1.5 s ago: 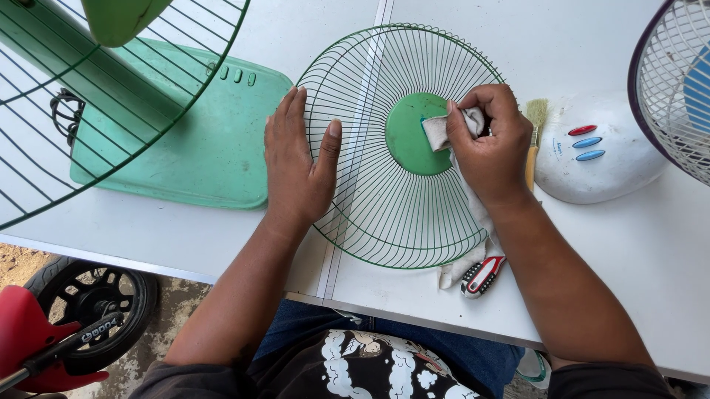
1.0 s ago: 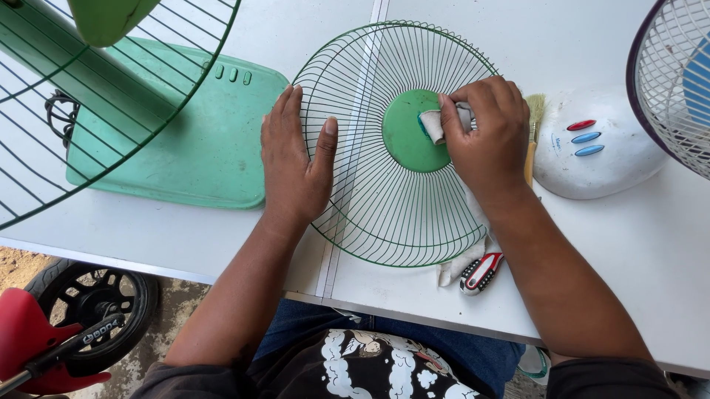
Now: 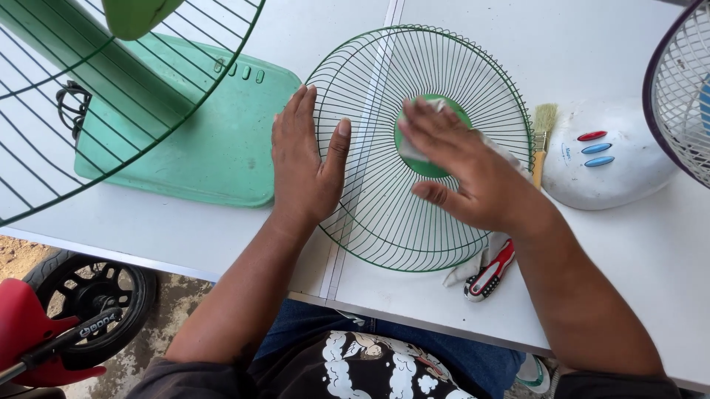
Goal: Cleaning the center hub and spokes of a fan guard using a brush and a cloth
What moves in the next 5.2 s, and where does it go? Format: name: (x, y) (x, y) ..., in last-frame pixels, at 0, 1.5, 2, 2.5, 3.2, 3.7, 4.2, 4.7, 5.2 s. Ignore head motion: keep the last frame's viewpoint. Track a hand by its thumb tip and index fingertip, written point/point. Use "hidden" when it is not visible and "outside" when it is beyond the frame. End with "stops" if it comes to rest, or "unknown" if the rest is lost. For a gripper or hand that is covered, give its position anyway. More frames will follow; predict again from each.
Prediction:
white cleaning cloth: (494, 155) (478, 177) (501, 177) (475, 173) (492, 184) (438, 181) (461, 199) (487, 215) (505, 232)
left hand: (342, 126)/(313, 88) (338, 127)/(312, 89) (338, 125)/(312, 88) (327, 123)/(312, 87) (330, 124)/(312, 88) (319, 122)/(314, 89) (329, 126)/(313, 90) stops
right hand: (418, 188)/(403, 119) (368, 256)/(352, 170) (385, 212)/(399, 124) (362, 243)/(369, 143) (397, 172)/(387, 153) (341, 203)/(331, 182) (365, 206)/(350, 193) (374, 199)/(366, 171) (370, 255)/(360, 246)

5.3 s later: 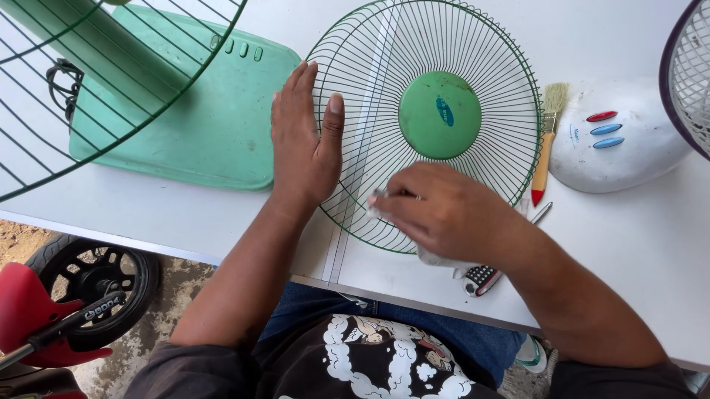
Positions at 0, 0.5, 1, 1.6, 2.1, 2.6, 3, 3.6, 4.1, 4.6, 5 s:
green wire fan guard: (432, 120) (432, 119) (432, 118) (433, 118) (433, 118) (433, 117) (434, 119) (435, 117) (431, 100) stops
white cleaning cloth: (444, 258) (455, 224) (454, 243) (455, 240) (475, 219) (477, 220) (485, 239) (488, 239) (493, 203) (510, 213) (525, 167)
right hand: (388, 216)/(372, 201) (419, 176)/(411, 159) (424, 208)/(418, 195) (435, 206)/(436, 199) (466, 156)/(471, 155) (473, 180)/(465, 170) (508, 211)/(515, 221) (502, 213)/(505, 223) (478, 127)/(479, 129) (543, 171)/(518, 173) (543, 70)/(539, 51)

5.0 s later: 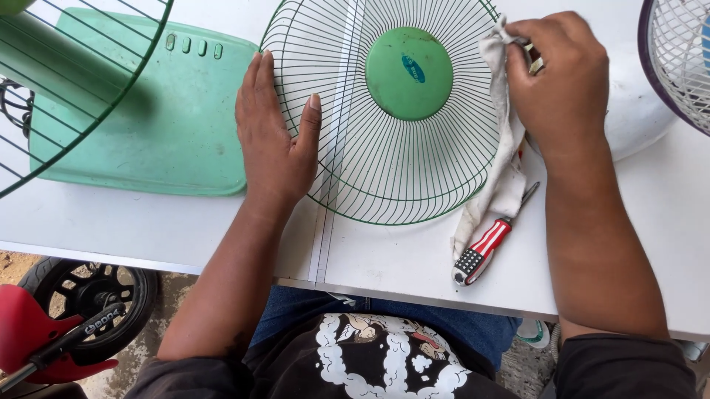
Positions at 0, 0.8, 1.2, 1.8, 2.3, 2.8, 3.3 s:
green wire fan guard: (402, 84) (403, 87) (401, 88) (399, 85) (402, 83) (363, 6) (360, 3)
white cleaning cloth: (506, 150) (485, 210) (495, 182) (472, 227) (495, 177) (493, 154) (488, 155)
left hand: (310, 100)/(266, 55) (310, 101)/(267, 56) (310, 101)/(269, 56) (314, 102)/(271, 59) (411, 220)/(430, 143) (374, 134)/(383, 50) (377, 132)/(378, 60)
right hand: (517, 46)/(511, 26) (424, 165)/(420, 157) (469, 83)/(469, 71) (390, 119)/(387, 110) (469, 50)/(474, 28) (498, 43)/(503, 19) (497, 57)/(499, 30)

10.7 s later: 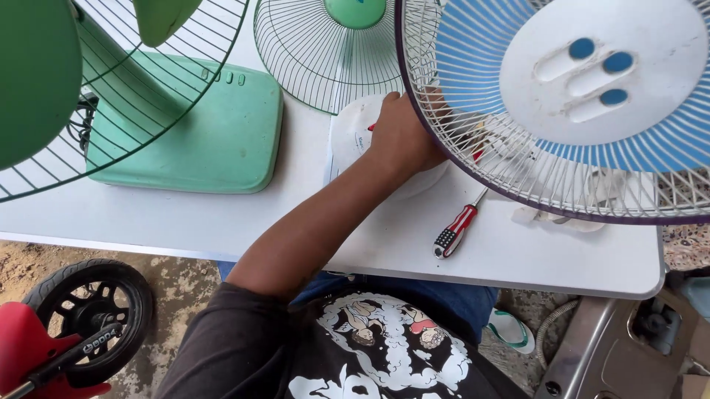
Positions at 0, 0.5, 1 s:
white desk fan with blue blades: (521, 100) (492, 140) (455, 146)
left hand: (459, 145)/(455, 109) (395, 152)/(396, 139) (351, 173)/(355, 141)

